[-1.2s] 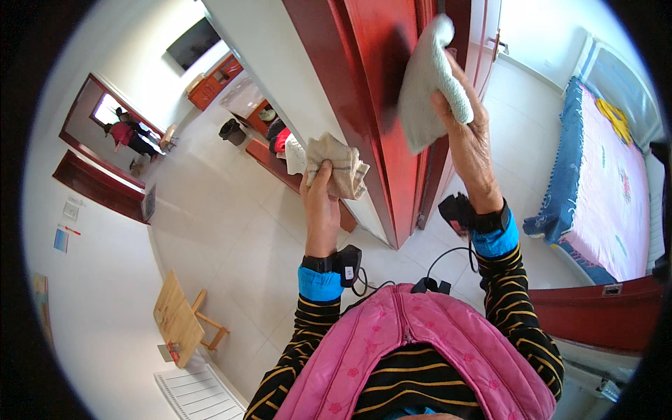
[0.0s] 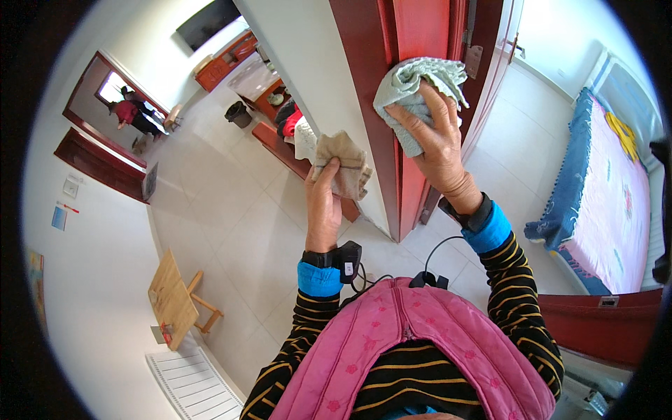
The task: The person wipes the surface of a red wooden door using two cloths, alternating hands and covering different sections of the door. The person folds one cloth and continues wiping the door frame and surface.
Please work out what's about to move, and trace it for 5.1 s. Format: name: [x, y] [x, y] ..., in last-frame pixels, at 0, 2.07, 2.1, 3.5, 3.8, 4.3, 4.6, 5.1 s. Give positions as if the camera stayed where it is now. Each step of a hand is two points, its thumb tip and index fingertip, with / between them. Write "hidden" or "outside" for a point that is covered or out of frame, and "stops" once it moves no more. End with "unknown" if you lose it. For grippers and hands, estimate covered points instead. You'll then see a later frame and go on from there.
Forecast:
pale green cloth: [414, 97] [411, 118] [412, 114] outside [398, 3] [401, 93] [405, 160] [410, 195]
beige striped cloth: [342, 165] [349, 168] [349, 168] [345, 168] [358, 166] [355, 165] [349, 168] [335, 177]
left hand: [334, 160]/[336, 148] [340, 162]/[342, 150] [340, 163]/[342, 150] [336, 162]/[339, 150] [349, 159]/[352, 148] [346, 160]/[348, 147] [342, 162]/[345, 150] [324, 172]/[325, 159]
right hand: [402, 133]/[386, 110] [406, 112]/[411, 84] [407, 105]/[412, 77] unknown

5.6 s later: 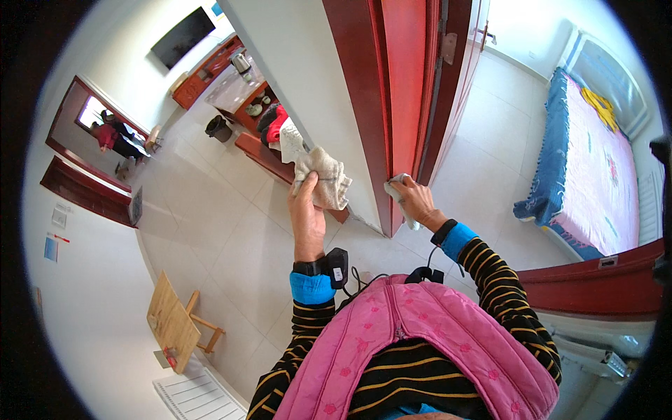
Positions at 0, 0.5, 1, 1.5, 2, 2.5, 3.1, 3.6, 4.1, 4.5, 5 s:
pale green cloth: [399, 195] [396, 192] [393, 184] [392, 185] [389, 183] [391, 185] [423, 197] [430, 209] [424, 213] [425, 217] [426, 220]
beige striped cloth: [323, 177] [322, 179] [321, 177] [325, 175] [328, 172] [329, 165] [247, 53] [298, 9] [328, 104] [343, 142] [354, 164]
left hand: [312, 174]/[311, 162] [310, 174]/[311, 163] [315, 172]/[316, 159] [316, 168]/[318, 158] [319, 168]/[320, 157] [323, 161]/[321, 149] [255, 51]/[227, 44] [302, 18]/outside [322, 108]/[326, 99] [337, 146]/[338, 141] [348, 169]/[348, 159]
right hand: [399, 200]/[391, 184] [400, 190]/[387, 171] [399, 176]/[386, 157] [395, 176]/[382, 157] [392, 175]/[378, 157] [395, 182]/[384, 162] [425, 191]/[418, 173] [432, 202]/[426, 186] [425, 206]/[418, 191] [425, 208]/[418, 194] [429, 211]/[420, 196]

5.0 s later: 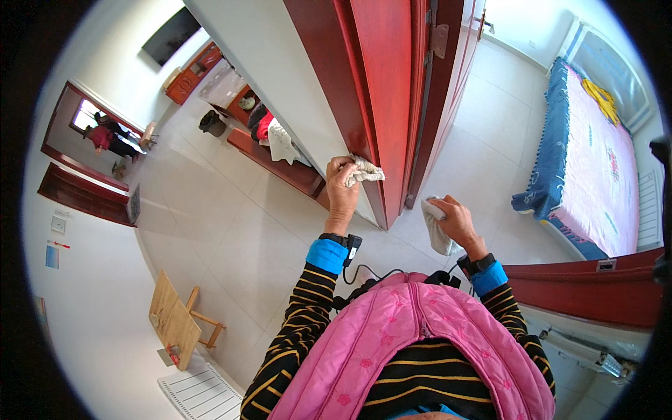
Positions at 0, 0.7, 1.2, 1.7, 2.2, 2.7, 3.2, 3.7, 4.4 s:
pale green cloth: [436, 226] [450, 231] [461, 238] stops
beige striped cloth: [363, 171] [369, 182] [368, 200] [361, 203] [371, 193] [365, 166] [354, 135] [295, 97] [297, 101]
left hand: [356, 176]/[357, 167] [360, 186]/[360, 176] [369, 200]/[368, 197] [359, 195]/[364, 195] [368, 180]/[373, 179] [356, 159]/[363, 153] [342, 126]/[349, 118] [288, 99]/[281, 79] [297, 108]/[283, 86]
right hand: [438, 216]/[430, 202] [451, 221]/[445, 207] [464, 226]/[461, 212] [465, 226]/[463, 210] [468, 228]/[467, 213] [462, 224]/[460, 209] stops

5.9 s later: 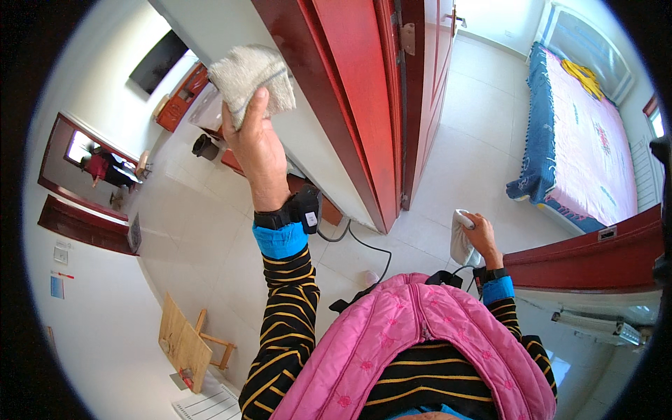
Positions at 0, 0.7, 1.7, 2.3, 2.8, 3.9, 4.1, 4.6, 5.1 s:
pale green cloth: [463, 238] [462, 241] [459, 236] [469, 180] [485, 170] [466, 160] [461, 163] [467, 170] [472, 174]
beige striped cloth: [253, 82] [296, 44] [324, 88] [310, 85] [314, 84] [339, 102] [347, 109] [345, 116] [320, 54]
left hand: [260, 89]/[236, 74] [300, 58]/[293, 34] [327, 97]/[322, 78] [313, 96]/[309, 78] [317, 98]/[314, 77] [334, 110]/[334, 92] [344, 118]/[345, 101] [344, 125]/[342, 107] [329, 60]/[309, 52]
right hand: [465, 226]/[462, 213] [464, 230]/[461, 216] [460, 224]/[458, 211] [493, 168]/[485, 162] [492, 167]/[498, 146] [486, 139]/[473, 134] [481, 141]/[467, 138] [486, 149]/[474, 145] [490, 156]/[478, 152]

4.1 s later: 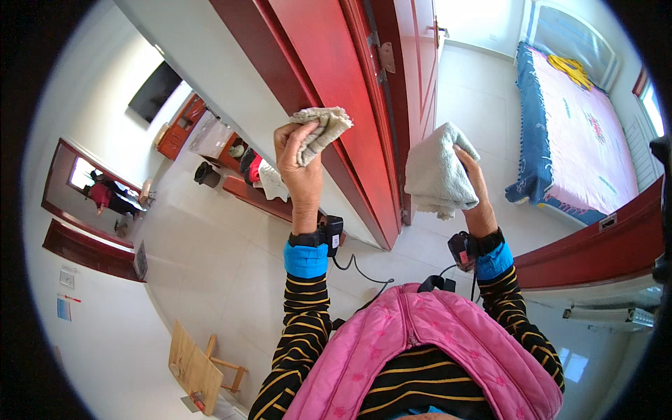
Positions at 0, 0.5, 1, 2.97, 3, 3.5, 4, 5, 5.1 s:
pale green cloth: [439, 170] [447, 177] [452, 181] [458, 190] stops
beige striped cloth: [321, 130] [320, 136] [289, 83] [335, 152] [336, 151] [341, 155] stops
left hand: [320, 139]/[318, 123] [320, 146]/[316, 129] [297, 87]/[280, 82] [338, 157]/[321, 158] [339, 157]/[321, 158] [342, 160]/[325, 161] stops
right hand: [456, 146]/[443, 145] [463, 154]/[451, 152] [468, 160]/[457, 158] [472, 176]/[462, 171] [471, 177]/[462, 171] [472, 182]/[465, 173] [460, 188]/[462, 173] stops

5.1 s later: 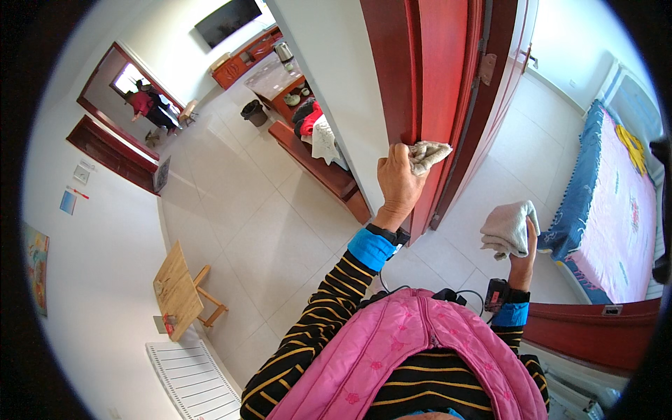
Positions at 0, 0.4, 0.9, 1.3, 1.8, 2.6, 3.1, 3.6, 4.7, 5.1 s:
pale green cloth: [507, 228] [511, 229] [513, 230] [511, 234] [510, 234] [509, 233] [506, 233] [495, 230] [484, 223] [478, 235]
beige striped cloth: [427, 155] [429, 156] [428, 156] [424, 161] [420, 160] [395, 177] [385, 176] [391, 179] [392, 190] [400, 191]
left hand: [424, 159]/[410, 155] [426, 161]/[411, 155] [424, 161]/[409, 156] [421, 165]/[408, 161] [415, 165]/[403, 161] [394, 179]/[390, 175] [370, 175]/[381, 167] [381, 178]/[388, 169] [392, 197]/[389, 174] [395, 200]/[396, 173]
right hand: [516, 224]/[518, 213] [512, 227]/[517, 213] [514, 229]/[519, 217] [519, 230]/[521, 217] [515, 234]/[522, 220] [513, 232]/[521, 220] [506, 235]/[523, 220] [519, 219]/[509, 213] [500, 207]/[491, 194] [477, 203]/[476, 186]

